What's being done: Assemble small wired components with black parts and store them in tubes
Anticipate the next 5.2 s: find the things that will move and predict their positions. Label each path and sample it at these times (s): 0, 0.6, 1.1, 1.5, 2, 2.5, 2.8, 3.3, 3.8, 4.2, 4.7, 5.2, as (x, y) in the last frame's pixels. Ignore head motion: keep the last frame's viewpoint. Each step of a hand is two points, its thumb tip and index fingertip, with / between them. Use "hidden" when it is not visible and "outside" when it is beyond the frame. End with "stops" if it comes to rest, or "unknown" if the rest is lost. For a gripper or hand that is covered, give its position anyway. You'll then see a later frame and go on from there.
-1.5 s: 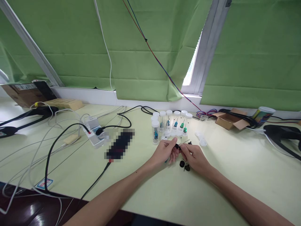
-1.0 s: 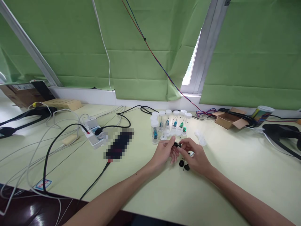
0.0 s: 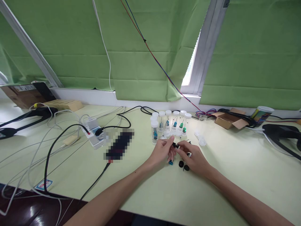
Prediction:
right hand: (177, 149)/(177, 149) (181, 146)/(185, 158) (179, 149)/(178, 145) (180, 148)/(179, 147) (182, 145)/(182, 152) (183, 143)/(186, 155) (180, 147)/(180, 146) (179, 147)/(180, 151) (181, 144)/(186, 156) (181, 146)/(182, 157) (179, 149)/(179, 146) (181, 146)/(184, 155)

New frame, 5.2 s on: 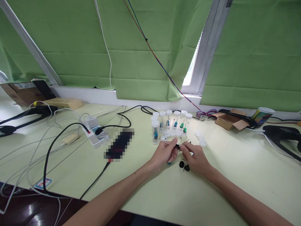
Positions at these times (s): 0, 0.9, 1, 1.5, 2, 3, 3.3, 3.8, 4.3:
right hand: (182, 146)/(185, 156) (181, 147)/(182, 148) (181, 147)/(182, 149) (180, 146)/(182, 153) (180, 147)/(180, 147) (182, 146)/(187, 157) (181, 146)/(181, 152) (180, 148)/(179, 147) (179, 148)/(176, 147)

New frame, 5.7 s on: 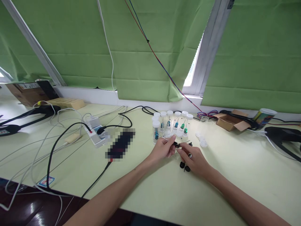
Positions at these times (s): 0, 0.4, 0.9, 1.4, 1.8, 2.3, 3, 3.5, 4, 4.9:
right hand: (179, 150)/(181, 155) (179, 149)/(183, 156) (178, 150)/(184, 157) (178, 151)/(178, 147) (179, 150)/(179, 149) (181, 148)/(184, 157) (182, 148)/(187, 159) (181, 150)/(188, 160) (180, 151)/(179, 145) (184, 146)/(187, 158)

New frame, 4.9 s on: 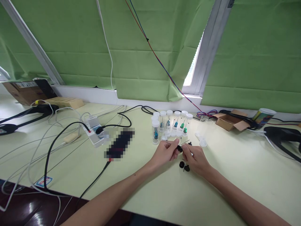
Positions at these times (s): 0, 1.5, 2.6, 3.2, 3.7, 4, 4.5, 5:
left hand: (179, 139)/(177, 156) (178, 138)/(174, 155) (178, 137)/(175, 155) (179, 139)/(176, 156) (179, 140)/(178, 155) (179, 140)/(178, 155) (181, 140)/(177, 151) (182, 144)/(178, 150)
right hand: (183, 146)/(186, 158) (181, 147)/(185, 158) (180, 150)/(180, 148) (182, 148)/(181, 153) (182, 147)/(182, 155) (181, 147)/(183, 156) (180, 147)/(180, 153) (188, 141)/(182, 146)

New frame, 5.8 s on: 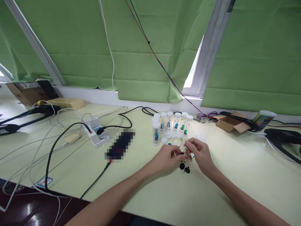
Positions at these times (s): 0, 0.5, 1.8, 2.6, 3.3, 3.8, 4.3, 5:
black wired component: (182, 154) (180, 152) (179, 154) (177, 149) (177, 147) (178, 144) stops
clear plastic tube: hidden hidden (167, 137) (166, 140) (167, 141) (170, 142) (171, 143) (173, 146)
left hand: (187, 156)/(183, 162) (171, 137)/(168, 124) (172, 138)/(167, 138) (171, 138)/(163, 141) (172, 140)/(170, 134) (172, 142)/(175, 135) (172, 143)/(177, 136) (172, 147)/(178, 138)
right hand: (186, 141)/(187, 149) (188, 142)/(188, 149) (189, 142)/(186, 150) (190, 142)/(188, 149) (189, 142)/(186, 148) (191, 140)/(187, 145) (192, 139)/(190, 144) (193, 136)/(192, 141)

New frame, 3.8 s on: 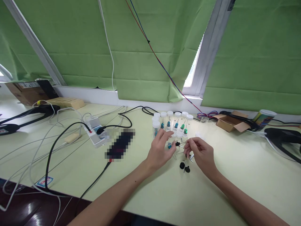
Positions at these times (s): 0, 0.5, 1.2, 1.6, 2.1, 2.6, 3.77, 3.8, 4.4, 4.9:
black wired component: (178, 144) (178, 143) (178, 143) (176, 145) (174, 147) (173, 148) hidden hidden hidden hidden
clear plastic tube: (170, 141) (171, 142) (173, 145) (174, 146) (177, 146) stops
left hand: (172, 141)/(175, 135) (172, 142)/(177, 135) (172, 146)/(177, 138) (175, 147)/(179, 140) (176, 148)/(181, 141) (177, 149)/(182, 143) (175, 146)/(180, 140) (175, 146)/(180, 140) (175, 147)/(181, 141) (177, 146)/(181, 138)
right hand: (191, 140)/(187, 144) (192, 138)/(190, 143) (193, 135)/(192, 141) (190, 136)/(191, 143) (186, 139)/(188, 147) (184, 141)/(187, 149) (186, 139)/(186, 149) (186, 139)/(186, 149) (184, 140)/(187, 151) (187, 139)/(184, 147)

